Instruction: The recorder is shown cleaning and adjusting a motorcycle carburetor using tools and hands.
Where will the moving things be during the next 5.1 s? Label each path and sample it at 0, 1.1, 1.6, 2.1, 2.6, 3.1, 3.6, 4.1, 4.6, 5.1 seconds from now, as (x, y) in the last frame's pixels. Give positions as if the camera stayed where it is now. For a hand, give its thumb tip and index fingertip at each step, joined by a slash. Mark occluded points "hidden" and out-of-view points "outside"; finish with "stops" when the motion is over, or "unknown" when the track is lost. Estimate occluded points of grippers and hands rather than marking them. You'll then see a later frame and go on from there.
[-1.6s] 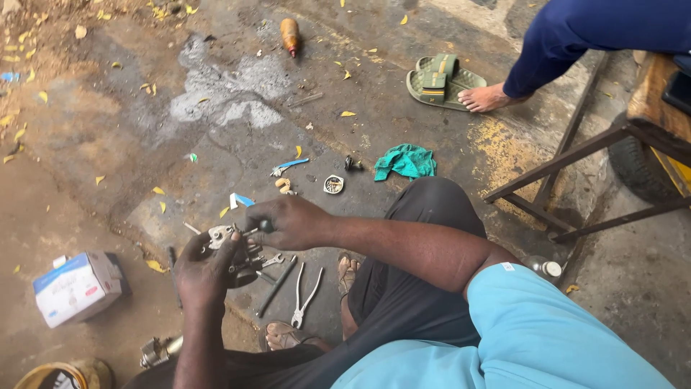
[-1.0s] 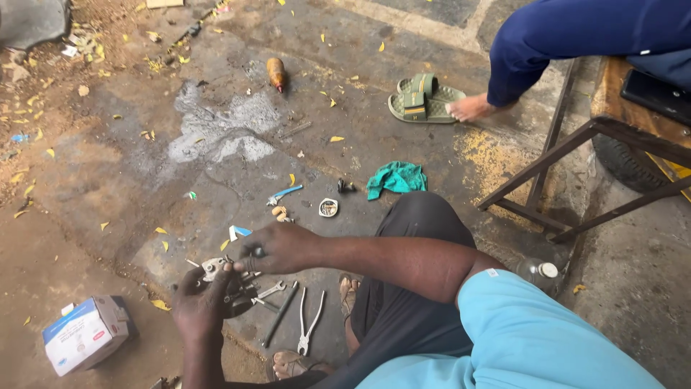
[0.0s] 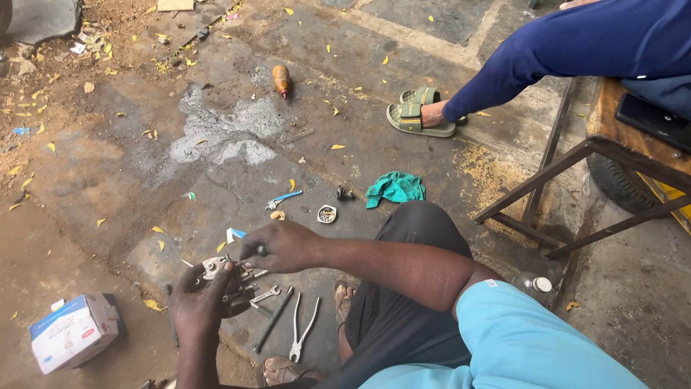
metal carburetor body: (228, 283) (160, 286) (162, 270) (160, 271) (166, 270) (165, 265) (159, 292) (189, 287) (187, 294) (191, 338)
steel pliers: (300, 335) (300, 335) (300, 335) (300, 335) (298, 329) (301, 323) (259, 206) (240, 230) (242, 244) (253, 264)
green-handled screwdriver: (255, 254) (303, 208) (310, 226) (317, 244) (323, 261) stops
left hand: (228, 267)/(209, 266) (142, 268)/(133, 269) (159, 257)/(143, 252) (156, 255)/(140, 251) (146, 260)/(143, 256) (141, 269)/(136, 252) (127, 294)/(131, 276) (189, 283)/(173, 285) (189, 287)/(171, 286) (189, 321)/(192, 308)
right hand: (248, 268)/(248, 258) (313, 210)/(310, 204) (320, 193)/(321, 188) (305, 229)/(303, 221) (289, 315)/(287, 312) (301, 311)/(284, 312) (278, 228)/(261, 232) (264, 252)/(227, 249) (262, 257)/(229, 254) (264, 267)/(247, 270)

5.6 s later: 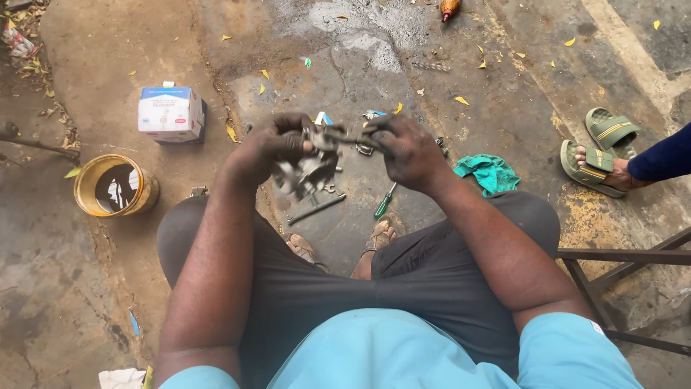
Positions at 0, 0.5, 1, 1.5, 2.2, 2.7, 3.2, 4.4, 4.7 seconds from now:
metal carburetor body: (308, 164) (308, 121) (316, 120) (298, 149) (275, 184) (309, 134) (281, 178) (284, 162) (295, 152)
steel pliers: (354, 139) (346, 122) (335, 132) (341, 136) (343, 165) (348, 124) (343, 156) (340, 145) (353, 131)
left hand: (311, 153)/(316, 141) (313, 119)/(296, 111) (318, 120)/(306, 105) (301, 137)/(293, 125) (291, 170)/(305, 158) (316, 124)/(307, 115) (297, 157)/(304, 153) (295, 122)/(300, 127) (303, 117)/(315, 124)
right hand: (388, 148)/(363, 136) (377, 162)/(367, 128) (359, 184)/(355, 144) (384, 155)/(363, 137) (367, 162)/(360, 161) (391, 148)/(368, 123) (374, 146)/(361, 148) (381, 161)/(360, 145) (379, 151)/(350, 135)

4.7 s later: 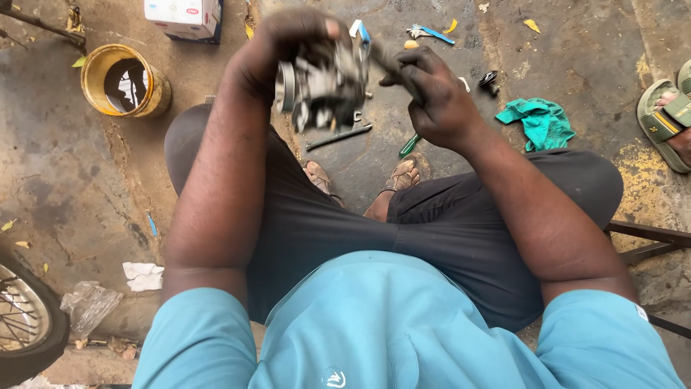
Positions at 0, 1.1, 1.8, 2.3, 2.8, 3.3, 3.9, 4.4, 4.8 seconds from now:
metal carburetor body: (322, 89) (382, 87) (382, 114) (365, 130) (366, 135) (368, 126) (373, 98) (365, 88) (376, 73)
steel pliers: (391, 69) (366, 173) stops
left hand: (335, 45)/(348, 57) (390, 46)/(367, 50) (388, 109)/(385, 82) (368, 125)/(368, 101) (363, 130)/(365, 103) (369, 117)/(369, 103) (379, 102)/(375, 74) (379, 95)/(370, 45) (393, 85)/(382, 33)
right hand: (418, 97)/(388, 73) (415, 52)/(414, 49) (409, 87)/(413, 75) (389, 110)/(392, 94) (393, 125)/(395, 116) (396, 116)/(399, 105) (408, 90)/(406, 73) (475, 50)/(471, 54) (446, 90)/(438, 86)

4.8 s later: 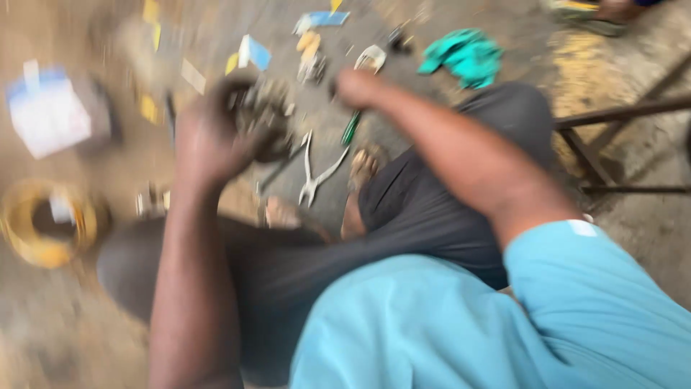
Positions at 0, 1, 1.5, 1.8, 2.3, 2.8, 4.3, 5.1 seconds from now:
metal carburetor body: (262, 117) (272, 143) (277, 133) (280, 138) (274, 135) (276, 132) (290, 150) (291, 164)
small metal throttle lever: hidden hidden hidden (322, 89) (311, 114) (308, 111) (304, 128) (301, 147)
left hand: (282, 123)/(253, 79) (281, 148)/(256, 109) (282, 149)/(264, 100) (284, 148)/(267, 98) (291, 142)/(263, 92) (282, 129)/(269, 107) (291, 136)/(276, 120) (294, 148)/(283, 127)
right hand: (347, 97)/(340, 95) (286, 146)/(272, 108) (299, 136)/(281, 92) (314, 96)/(303, 74) (292, 134)/(290, 110) (285, 123)/(295, 102) (309, 117)/(302, 113) (308, 141)/(307, 141)

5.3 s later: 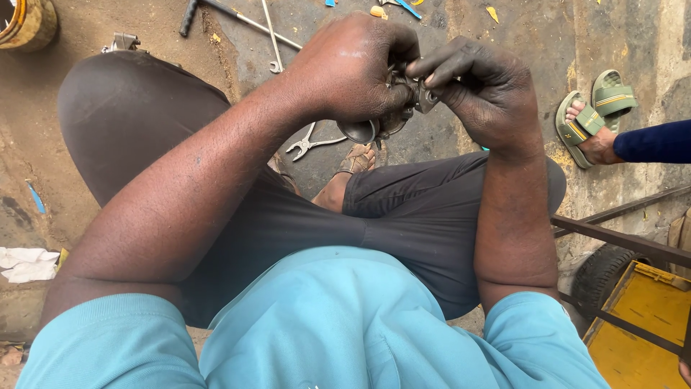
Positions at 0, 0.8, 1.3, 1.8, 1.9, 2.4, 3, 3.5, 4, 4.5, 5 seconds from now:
small metal throttle lever: (424, 94) (428, 67) (428, 74) (436, 74) (436, 79) (421, 85) (425, 82) (428, 80) (431, 84) (424, 71) (434, 79)
left hand: (403, 93)/(403, 64) (413, 78)/(393, 54) (409, 80)/(394, 57) (414, 83)/(397, 60) (411, 82)/(397, 62) (404, 87)/(401, 57) (409, 88)/(396, 61) (416, 91)/(393, 62) (410, 91)/(397, 60) (415, 78)/(405, 55) (418, 72)/(414, 55)
right hand: (430, 90)/(431, 88) (422, 75)/(426, 45) (417, 104)/(424, 56) (425, 97)/(432, 55) (423, 99)/(431, 52) (417, 108)/(416, 67) (420, 107)/(426, 64) (416, 113)/(429, 58) (418, 103)/(424, 68) (423, 58)/(434, 68) (433, 103)/(440, 65)

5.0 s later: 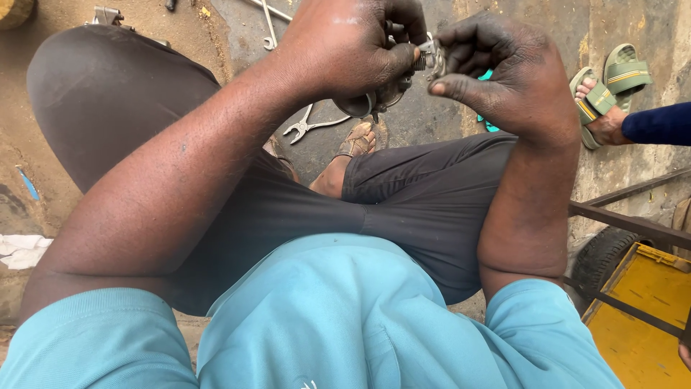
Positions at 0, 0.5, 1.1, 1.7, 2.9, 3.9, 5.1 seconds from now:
metal carburetor body: (382, 89) (377, 90) (362, 91) (360, 86) (356, 94) (355, 95) (350, 98)
small metal throttle lever: (435, 58) (443, 60) (427, 74) (431, 75) (426, 81) (425, 78) (418, 83)
left hand: (417, 51)/(413, 32) (407, 57)/(407, 41) (394, 59)/(399, 42) (402, 53)/(404, 48) (400, 68)/(403, 65) (394, 62)/(394, 55) (390, 65)/(384, 65)
right hand: (435, 84)/(441, 43) (437, 96)/(446, 41) (430, 92)/(429, 57) (440, 76)/(433, 67) (428, 89)/(425, 66) (430, 88)/(425, 69) (415, 96)/(407, 80)

